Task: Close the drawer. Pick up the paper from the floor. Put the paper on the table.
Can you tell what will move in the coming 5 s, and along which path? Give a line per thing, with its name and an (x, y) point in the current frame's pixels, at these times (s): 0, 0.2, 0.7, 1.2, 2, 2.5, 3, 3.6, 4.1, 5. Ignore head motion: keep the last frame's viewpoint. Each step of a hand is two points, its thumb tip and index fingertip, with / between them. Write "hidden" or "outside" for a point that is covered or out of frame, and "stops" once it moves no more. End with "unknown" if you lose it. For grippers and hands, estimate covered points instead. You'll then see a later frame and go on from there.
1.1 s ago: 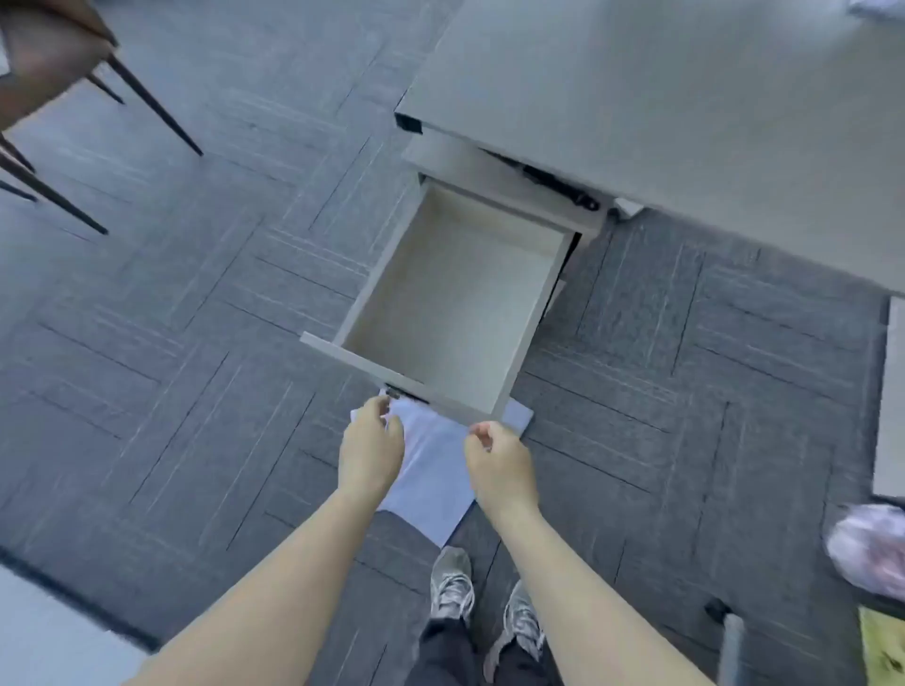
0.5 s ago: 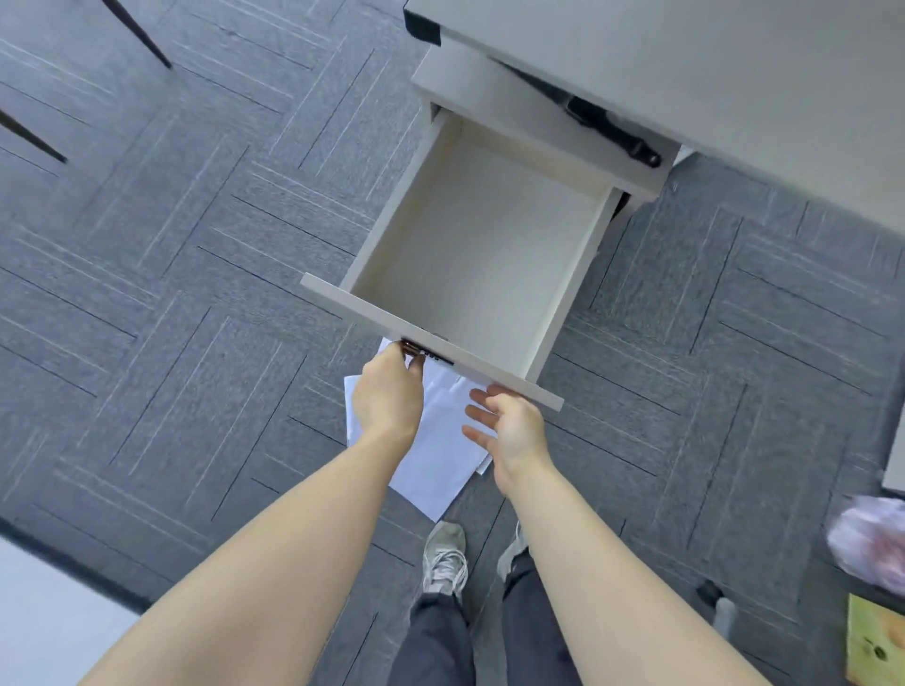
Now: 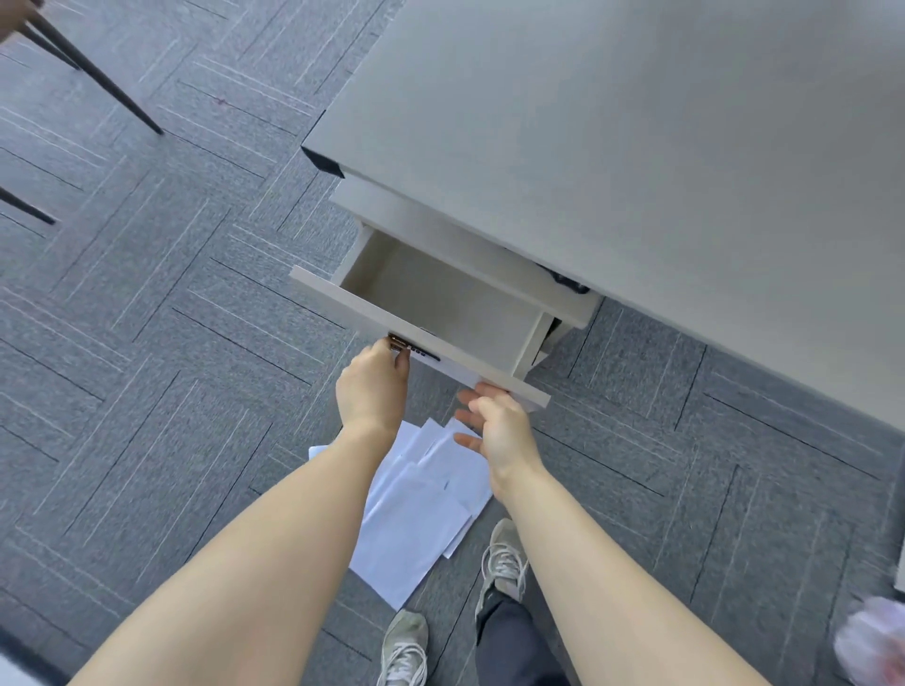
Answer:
light grey drawer: (431, 318) (445, 297) (461, 283) (455, 286) hidden hidden hidden hidden hidden hidden
stack of white paper sheets: (417, 502) (417, 502) (417, 502) (417, 502) (417, 502) (394, 490) (376, 485) (366, 479) (368, 474) (339, 387)
left hand: (400, 347)/(390, 355) (422, 308)/(409, 318) (437, 279)/(423, 293) (438, 272)/(436, 297) (310, 513)/(311, 516) (339, 481)/(315, 473) (316, 474)/(285, 477) (300, 477)/(279, 479) (298, 480)/(283, 481) (137, 394)/(148, 358)
right hand: (477, 406)/(471, 384) (498, 365)/(492, 344) (513, 334)/(508, 312) (505, 325)/(507, 313) (425, 538)/(433, 531) (427, 514)/(451, 511) (409, 498)/(417, 499) (388, 485)/(396, 482) (391, 481)/(393, 475) (309, 399)/(309, 382)

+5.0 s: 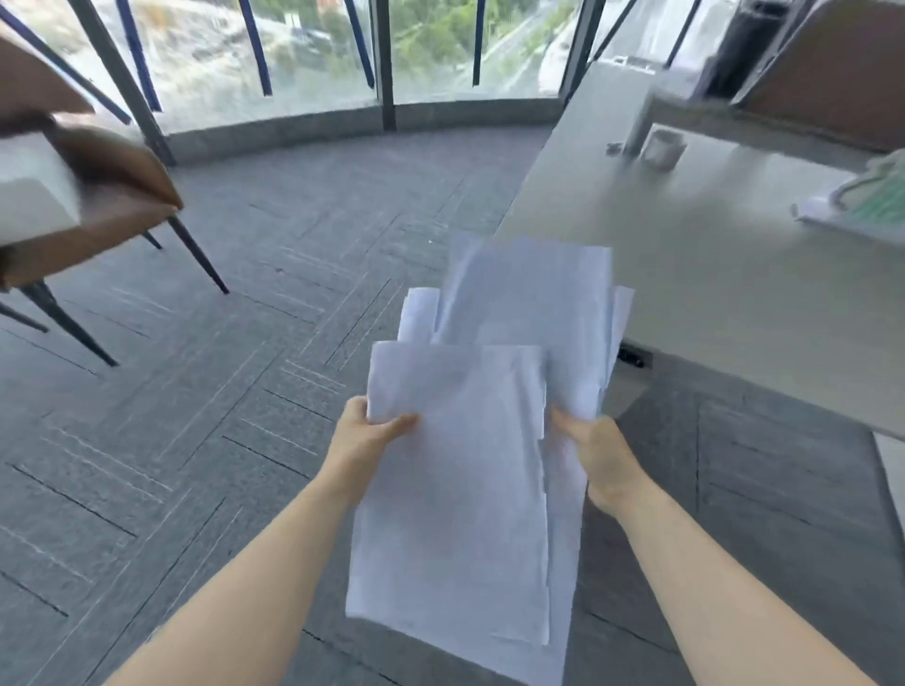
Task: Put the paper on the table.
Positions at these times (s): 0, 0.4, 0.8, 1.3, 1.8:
stack of white paper sheets: (481, 446) (659, 126) (686, 179) (628, 185) (573, 231)
left hand: (420, 416)/(399, 404) (598, 109)/(580, 104) (667, 152)/(642, 141) (615, 140)/(598, 147) (545, 189)/(539, 186)
right hand: (548, 403)/(533, 401) (740, 121)/(764, 99) (756, 163)/(759, 158) (687, 166)/(686, 156) (624, 210)/(627, 211)

